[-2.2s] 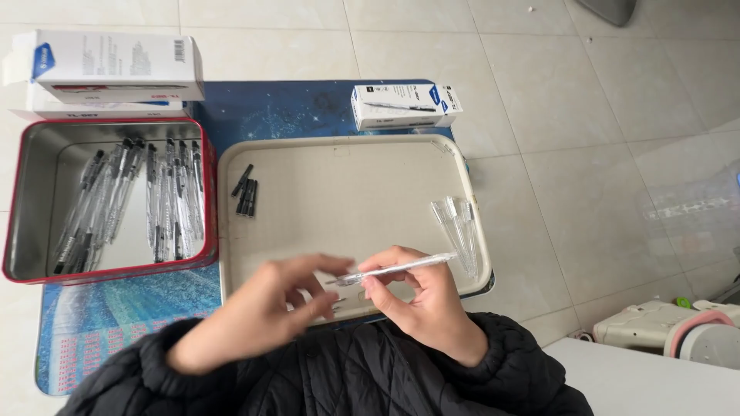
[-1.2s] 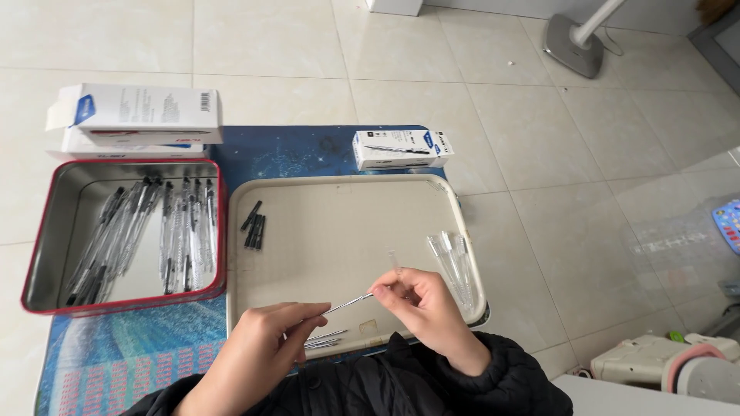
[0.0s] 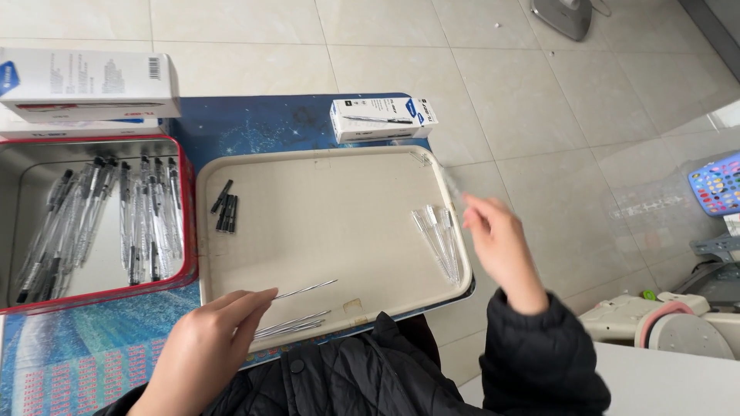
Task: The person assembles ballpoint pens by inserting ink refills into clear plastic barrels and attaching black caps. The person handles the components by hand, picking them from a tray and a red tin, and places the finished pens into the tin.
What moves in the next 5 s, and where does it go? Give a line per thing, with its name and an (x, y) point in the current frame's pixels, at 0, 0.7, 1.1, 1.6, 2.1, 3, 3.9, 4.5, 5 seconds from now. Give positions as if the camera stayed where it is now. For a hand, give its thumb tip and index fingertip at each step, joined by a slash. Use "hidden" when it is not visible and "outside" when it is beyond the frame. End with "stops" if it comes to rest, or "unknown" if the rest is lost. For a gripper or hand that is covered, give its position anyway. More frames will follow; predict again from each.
clear pen barrel: (458, 196) (441, 240) hidden hidden hidden hidden hidden hidden hidden
thin ink refill: (299, 291) (283, 313) hidden hidden hidden hidden hidden hidden hidden
clear pen barrel: hidden hidden hidden hidden (198, 275) (327, 297) (331, 295) (333, 298) (343, 285)
black pen cap: hidden hidden hidden hidden (122, 232) (300, 298) (305, 296) (255, 307) (247, 231)
left hand: (260, 313)/(274, 295) (243, 331)/(260, 314) (178, 305)/(191, 280) (96, 279)/(89, 281) (243, 306)/(228, 278) (276, 303)/(282, 298) (283, 299)/(283, 299) (206, 305)/(214, 311) (238, 271)/(250, 253)
right hand: (472, 213)/(462, 197) (421, 254)/(426, 247) (393, 264)/(393, 253) (371, 282)/(369, 266) (341, 297)/(339, 270) (329, 304)/(319, 288) (331, 298)/(322, 288) (331, 307)/(323, 293) (341, 293)/(331, 281)

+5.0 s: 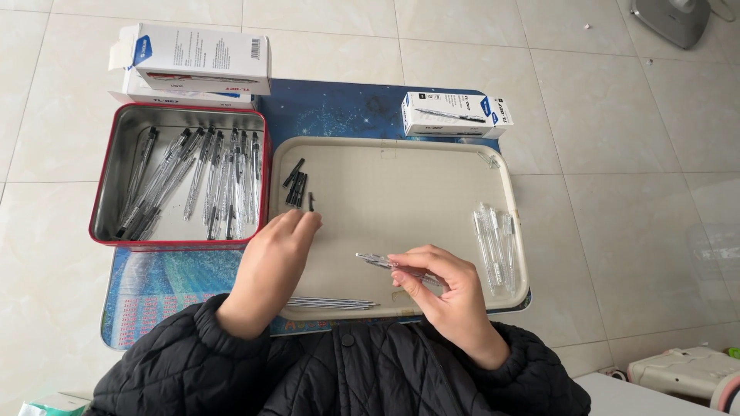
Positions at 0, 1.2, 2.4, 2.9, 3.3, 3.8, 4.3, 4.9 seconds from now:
clear pen barrel: (399, 267) (403, 253) hidden (524, 159) (505, 232) (494, 239) hidden hidden
black pen cap: (311, 205) (296, 178) stops
thin ink refill: hidden (356, 267) (333, 294) (335, 293) (337, 294) (334, 294) hidden hidden
left hand: (299, 240)/(313, 225) (335, 273)/(348, 267) (340, 290)/(338, 284) (338, 291)/(336, 283) (337, 290)/(336, 279) (332, 286)/(330, 286) (186, 199)/(177, 211) (346, 273)/(330, 272)
right hand: (396, 275)/(388, 261) (412, 253)/(400, 253) (444, 207)/(440, 206) (524, 170)/(514, 177) (503, 238)/(523, 268) (485, 252)/(495, 247) (400, 268)/(398, 265) (389, 266)/(383, 237)

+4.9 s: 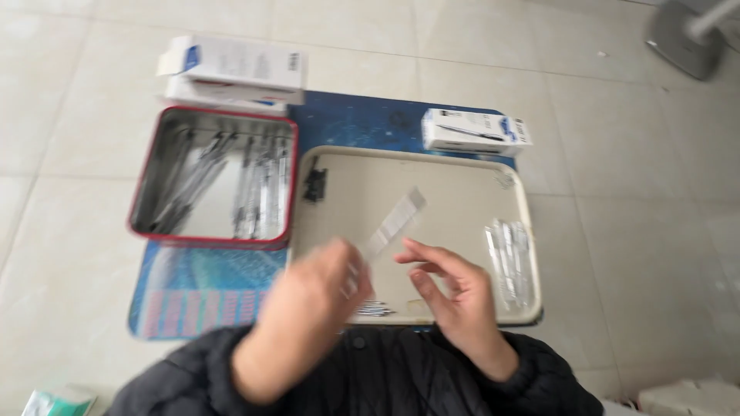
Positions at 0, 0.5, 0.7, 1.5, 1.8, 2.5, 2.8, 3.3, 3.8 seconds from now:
clear pen barrel: (384, 235) (415, 285) (414, 288) (412, 288) (413, 284) (421, 263) (417, 256) (426, 263) (436, 252)
black pen cap: hidden (387, 275) (382, 276) (360, 267) (307, 219) (323, 189) stops
left hand: (367, 277)/(352, 275) (372, 270)/(375, 263) (369, 273)/(374, 265) (346, 255)/(342, 262) (302, 231)/(298, 231) (376, 263)/(396, 264) (372, 279)/(380, 268) (377, 288)/(378, 285) (360, 264)/(363, 252)
right hand: (411, 272)/(405, 244) (411, 285)/(395, 266) (406, 287)/(392, 272) (401, 289)/(389, 271) (407, 287)/(394, 270) (416, 263)/(402, 263) (413, 258)/(400, 257) (414, 279)/(418, 249) (437, 248)/(433, 248)

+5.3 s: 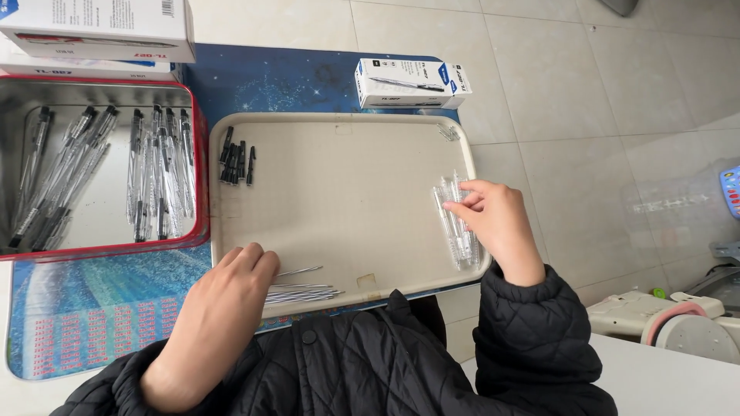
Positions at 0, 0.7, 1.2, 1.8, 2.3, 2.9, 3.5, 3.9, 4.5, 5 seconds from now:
clear pen barrel: hidden hidden hidden (363, 256) (365, 275) (366, 273) (367, 259) (365, 252) (366, 230) (400, 229)
black pen cap: hidden hidden hidden (368, 222) (336, 264) (330, 265) (265, 196) (271, 157) (262, 145) (262, 145)
left hand: (250, 289)/(260, 289) (140, 230)/(155, 235) (105, 198)/(96, 204) (362, 292)/(345, 297) (318, 261)/(323, 246) (312, 266)/(317, 259) (250, 219)/(247, 216) (243, 208)/(263, 169) (307, 259)/(323, 248) (291, 259)/(309, 253)
right hand: (445, 207)/(456, 187) (414, 232)/(419, 208) (378, 250)/(375, 227) (367, 264)/(356, 241) (357, 273)/(335, 256) (352, 273)/(332, 258) (360, 262)/(345, 246) (361, 260)/(350, 245) (355, 233)/(347, 240) (402, 234)/(389, 227)

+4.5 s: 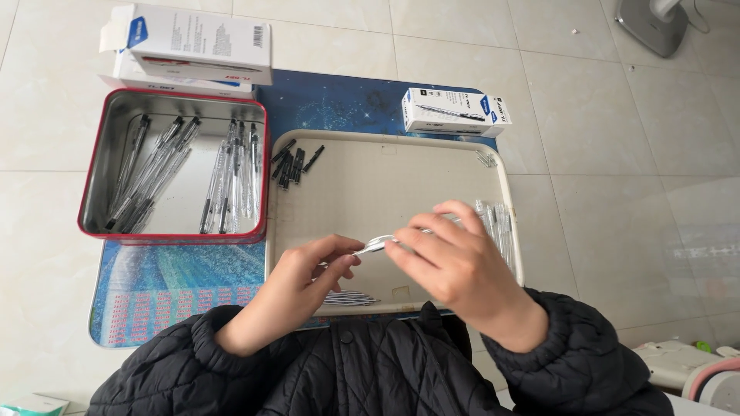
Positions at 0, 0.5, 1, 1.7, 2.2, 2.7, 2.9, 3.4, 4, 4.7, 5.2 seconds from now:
clear pen barrel: (410, 237) (439, 240) (442, 268) (510, 170) (510, 224) (500, 237) hidden hidden hidden hidden hidden
thin ink refill: (368, 248) (364, 248) (385, 259) (365, 257) (342, 261) (336, 287) hidden hidden hidden hidden hidden
clear pen barrel: hidden hidden hidden hidden hidden hidden hidden hidden (381, 270) (387, 284) (399, 280)
left hand: (350, 261)/(364, 253) (336, 260)/(351, 257) (351, 270)/(366, 259) (342, 268)/(354, 253) (316, 272)/(333, 260) (304, 290)/(330, 284) (280, 269)/(304, 251) (153, 194)/(153, 194) (347, 282)/(361, 268) (379, 289)/(371, 258) (362, 282)/(361, 272)
right hand: (400, 239)/(392, 244) (440, 246)/(429, 238) (406, 267)/(400, 249) (485, 177)/(504, 183) (516, 238)/(515, 215) (497, 242)/(504, 231) (501, 239)/(503, 232) (440, 253)/(435, 247) (396, 281)/(402, 250) (394, 282)/(377, 256) (390, 284)/(393, 266)

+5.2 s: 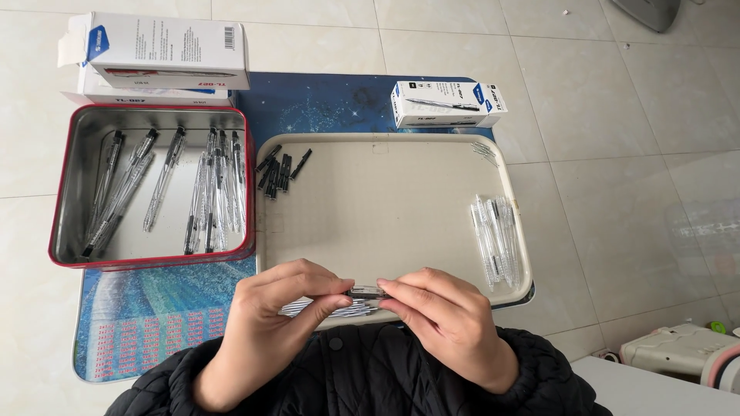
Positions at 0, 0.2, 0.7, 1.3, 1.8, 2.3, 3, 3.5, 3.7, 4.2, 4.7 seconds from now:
clear pen barrel: (391, 296) (391, 293) (395, 284) (411, 274) (411, 250) (411, 239) (475, 240) (485, 150) (518, 151) (506, 227) (490, 227)
black pen cap: (364, 295) (365, 292) (345, 279) (307, 192) (289, 183) stops
thin ink refill: hidden hidden hidden hidden (363, 268) (350, 262) (362, 261) (354, 246) (344, 255) (323, 280) (320, 295)
left hand: (350, 301)/(348, 290) (350, 298)/(346, 288) (326, 279)/(325, 286) (270, 236)/(296, 223) (354, 282)/(372, 264) (314, 282)/(320, 283) (312, 281)/(322, 280) (308, 268)/(313, 267) (297, 270)/(304, 265) (273, 286)/(287, 280) (277, 321)/(289, 284)
right hand: (382, 300)/(383, 281) (382, 293)/(384, 277) (386, 288)/(392, 269) (403, 275)/(403, 262) (396, 256)/(379, 268) (417, 239)/(395, 247) (462, 237)/(444, 239) (467, 160)/(475, 160) (513, 166)/(514, 176) (507, 231)/(512, 221) (491, 236)/(496, 222)

